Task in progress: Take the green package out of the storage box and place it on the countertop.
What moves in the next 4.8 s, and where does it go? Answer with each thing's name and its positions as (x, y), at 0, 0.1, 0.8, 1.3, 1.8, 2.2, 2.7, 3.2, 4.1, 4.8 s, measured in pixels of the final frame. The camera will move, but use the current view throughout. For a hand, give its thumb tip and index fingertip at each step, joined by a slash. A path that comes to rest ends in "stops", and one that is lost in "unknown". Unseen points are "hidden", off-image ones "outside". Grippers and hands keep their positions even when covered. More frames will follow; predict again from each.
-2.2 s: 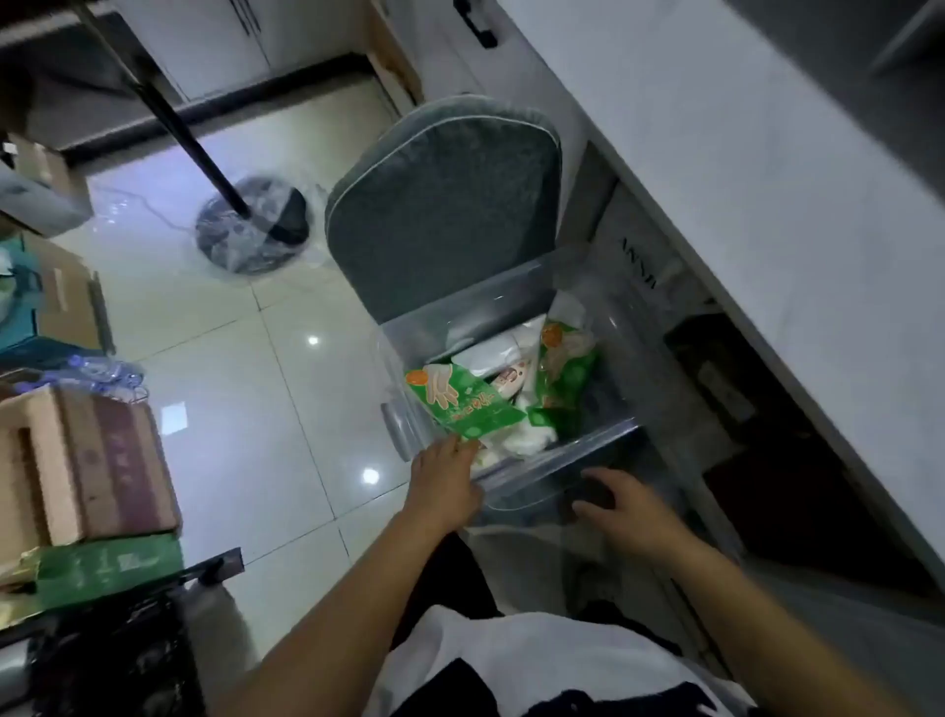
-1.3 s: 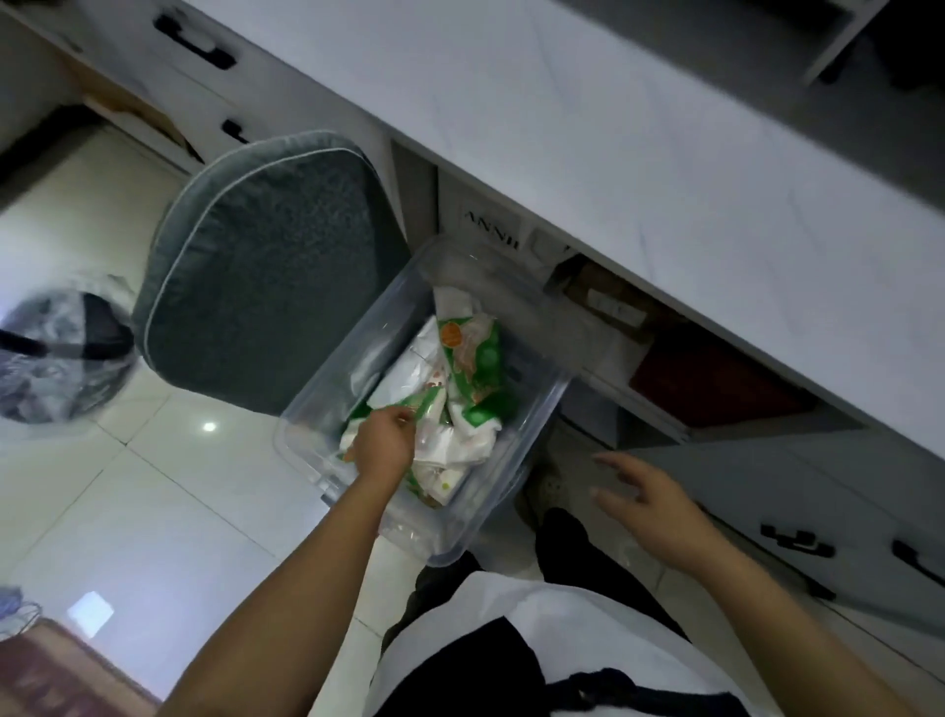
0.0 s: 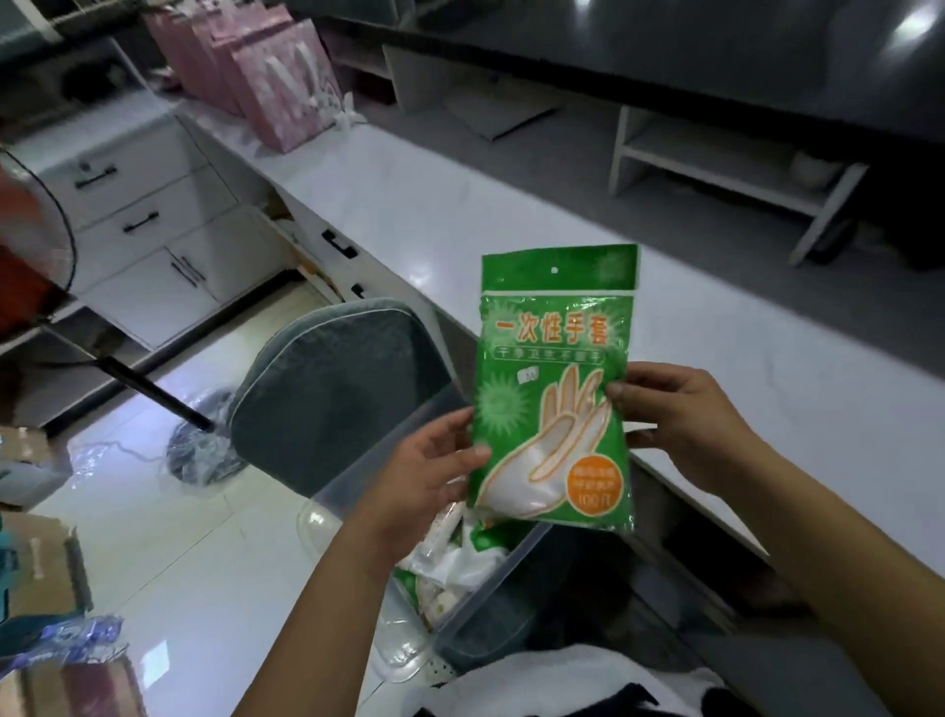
green disposable glove package: (554, 387) (597, 411) (805, 408) (795, 417) (795, 417) (795, 417) (795, 417) (795, 417) (795, 417) hidden
green disposable glove package: (491, 484) (491, 484) (491, 484) (491, 484) (491, 484) (491, 484) (494, 494) (452, 443) (527, 440) (797, 425)
left hand: (491, 456)/(483, 416) (544, 463)/(538, 426) (750, 481)/(752, 434) (534, 510)/(525, 467) (437, 560)/(429, 536) (480, 474)/(481, 452) (475, 474)/(474, 457) (429, 442)/(434, 424) (438, 517)/(446, 439) (727, 445)/(748, 404)
right hand: (608, 392)/(593, 382) (668, 414)/(665, 390) (798, 487)/(809, 440) (609, 490)/(605, 439) (512, 581)/(513, 543) (501, 590)/(520, 563) (482, 633)/(513, 611) (474, 533)/(489, 516) (569, 451)/(558, 426) (854, 496)/(864, 440)

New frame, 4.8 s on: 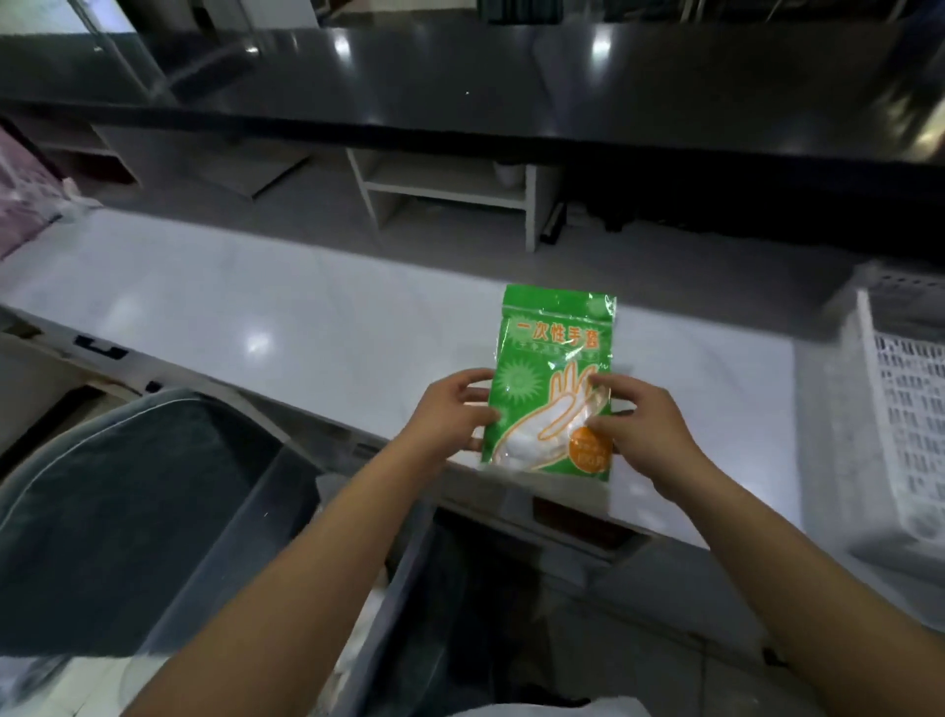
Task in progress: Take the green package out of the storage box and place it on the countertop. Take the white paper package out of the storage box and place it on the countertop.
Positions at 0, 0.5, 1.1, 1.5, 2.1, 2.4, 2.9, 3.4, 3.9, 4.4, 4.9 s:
green disposable glove package: (552, 381) (559, 360) (557, 376) (557, 376) (557, 376) (557, 376) (557, 376) (557, 376) (557, 376) (557, 376) (568, 368)
bundle of white plastic bags: (334, 495) (334, 495) (334, 495) (334, 495) (342, 526) (355, 526) (357, 517) (362, 572) (554, 657) (682, 477) (670, 441)
left hand: (494, 421)/(502, 380) (516, 425)/(515, 373) outside/(269, 673) (276, 715)/(285, 678) (338, 524)/(331, 518) (337, 533)/(342, 529) (345, 517)/(343, 513) (336, 564)/(338, 550) (500, 607)/(514, 578) (519, 415)/(505, 386) (537, 386)/(535, 376)
right hand: (591, 426)/(586, 378) (576, 408)/(582, 374) (367, 638)/(371, 580) (359, 670)/(366, 618) (354, 698)/(372, 646) (347, 680)/(363, 634) (359, 665)/(369, 623) (473, 643)/(475, 574) (588, 689)/(577, 622) (705, 514)/(709, 466) (694, 458)/(697, 423)

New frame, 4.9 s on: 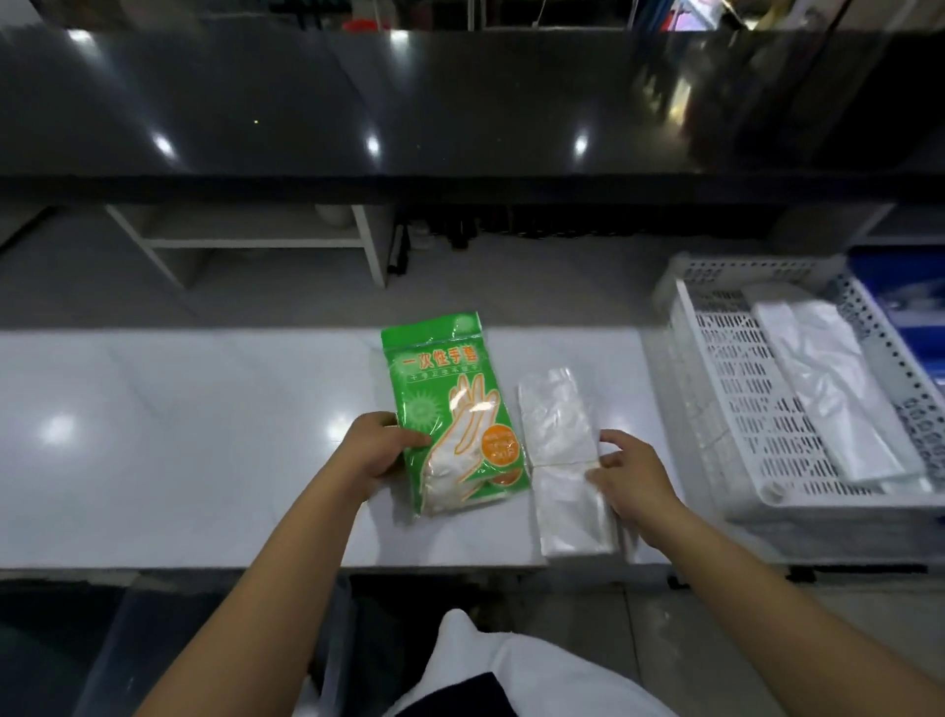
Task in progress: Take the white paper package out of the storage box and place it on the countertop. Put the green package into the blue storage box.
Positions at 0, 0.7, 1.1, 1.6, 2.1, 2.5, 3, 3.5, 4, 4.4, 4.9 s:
green disposable glove package: (452, 411) (629, 371) (884, 429) outside outside outside (878, 305) (890, 280) (902, 277) stops
bundle of white plastic bags: (565, 463) (584, 448) stops
left hand: (426, 449)/(421, 435) (588, 416)/(596, 359) (883, 482)/(879, 411) outside outside/(908, 324) (936, 375)/(894, 315) (931, 377)/(888, 321) (931, 375)/(885, 327) outside (918, 565)/(865, 533) (626, 485)/(548, 470)
right hand: (590, 477)/(585, 440) (740, 390)/(726, 357) outside outside outside outside outside outside outside outside outside

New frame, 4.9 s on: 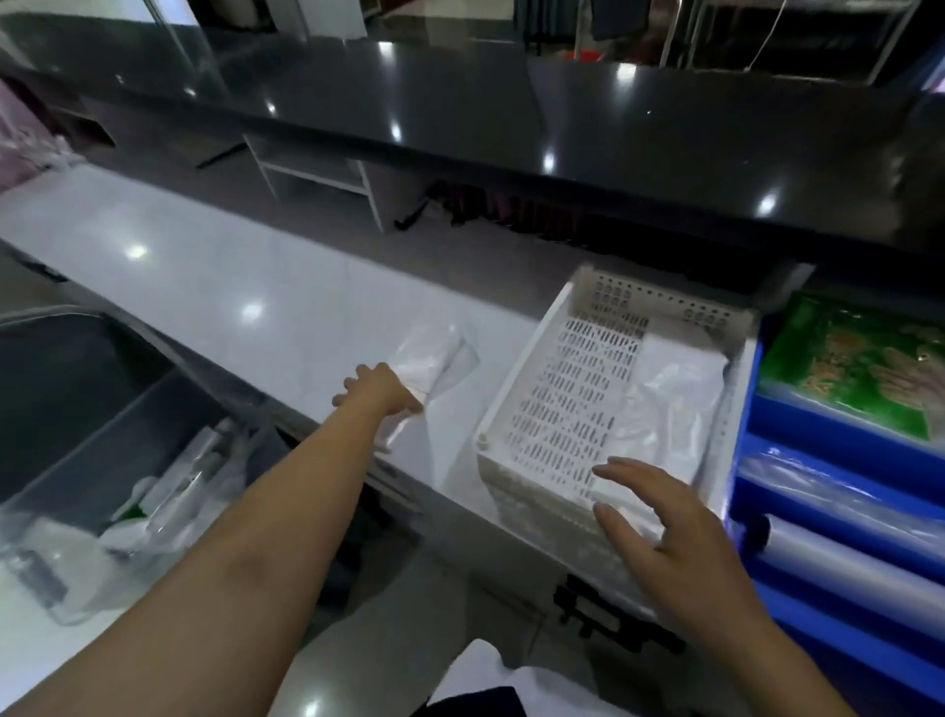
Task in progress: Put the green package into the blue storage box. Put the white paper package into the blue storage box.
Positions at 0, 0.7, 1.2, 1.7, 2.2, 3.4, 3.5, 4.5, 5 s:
bundle of white plastic bags: (418, 378) (297, 444) (160, 447) (171, 455) (195, 475) (204, 487) (203, 486) (100, 382) (10, 371)
bundle of white plastic bags: (180, 470) (180, 470) (180, 470) (180, 470) (180, 470) (200, 467) (204, 469) (22, 380) outside
left hand: (423, 411)/(383, 379) (278, 473)/(288, 443) (142, 479)/(154, 455) (144, 491)/(153, 470) (140, 519)/(143, 513) (175, 482)/(178, 460) (172, 479)/(176, 460) outside/(10, 395) outside
right hand: (593, 509)/(585, 472) (293, 432)/(318, 401) (169, 439)/(164, 439) (175, 450)/(172, 447) (200, 469)/(198, 462) (210, 485)/(208, 479) (211, 485)/(207, 476) (88, 391)/(80, 386) outside/(2, 393)

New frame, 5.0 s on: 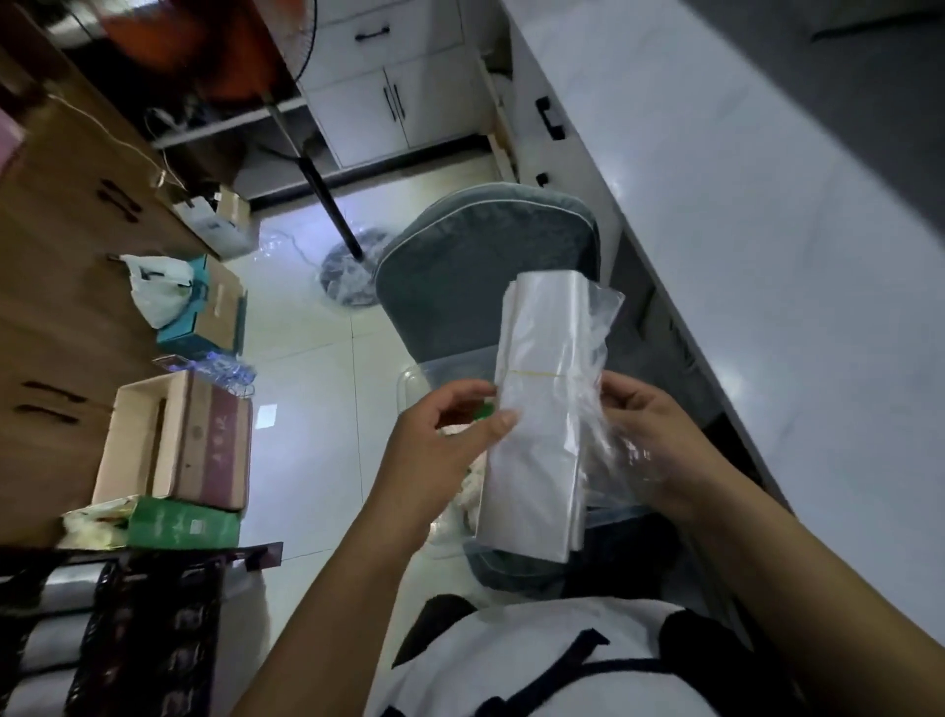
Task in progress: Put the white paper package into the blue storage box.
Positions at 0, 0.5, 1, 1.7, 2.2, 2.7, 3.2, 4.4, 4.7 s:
bundle of white plastic bags: (598, 392) (495, 627) outside hidden hidden hidden hidden hidden hidden
bundle of white plastic bags: (537, 414) (477, 620) outside hidden hidden hidden hidden hidden hidden
left hand: (514, 407)/(498, 379) (476, 625)/(510, 520) outside unknown
right hand: (567, 416)/(554, 389) (551, 691)/(558, 569) outside unknown

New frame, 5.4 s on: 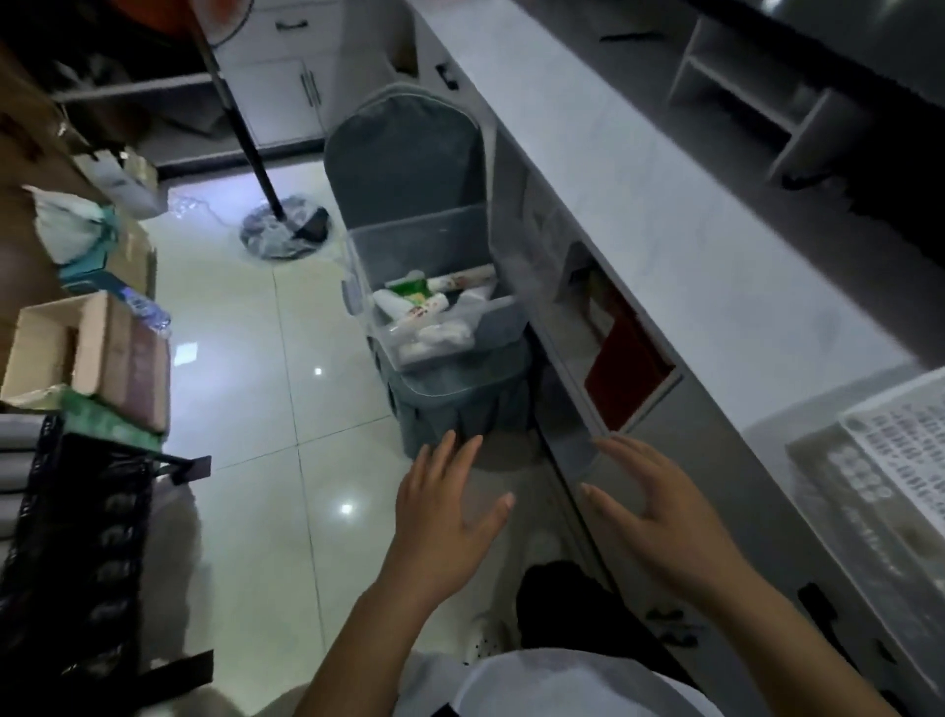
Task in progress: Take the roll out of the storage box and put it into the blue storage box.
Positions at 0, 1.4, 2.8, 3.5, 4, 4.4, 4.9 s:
white roll with printed label: (419, 312) (419, 312) (409, 282) (392, 229) (418, 211) (457, 284) (665, 384)
white roll with printed label: (462, 278) (462, 278) (462, 278) (455, 201) (469, 237) (545, 375) (777, 684)
left hand: (510, 490)/(479, 430) (411, 296)/(412, 292) (414, 277)/(412, 283) (395, 227)/(397, 229) (417, 209)/(426, 198) (459, 304)/(474, 262) (659, 401)/(706, 371)
right hand: (583, 491)/(590, 439) (440, 272)/(451, 273) (457, 278)/(456, 273) (435, 211)/(450, 196) (447, 217)/(485, 232) (519, 365)/(564, 378) (713, 640)/(814, 686)

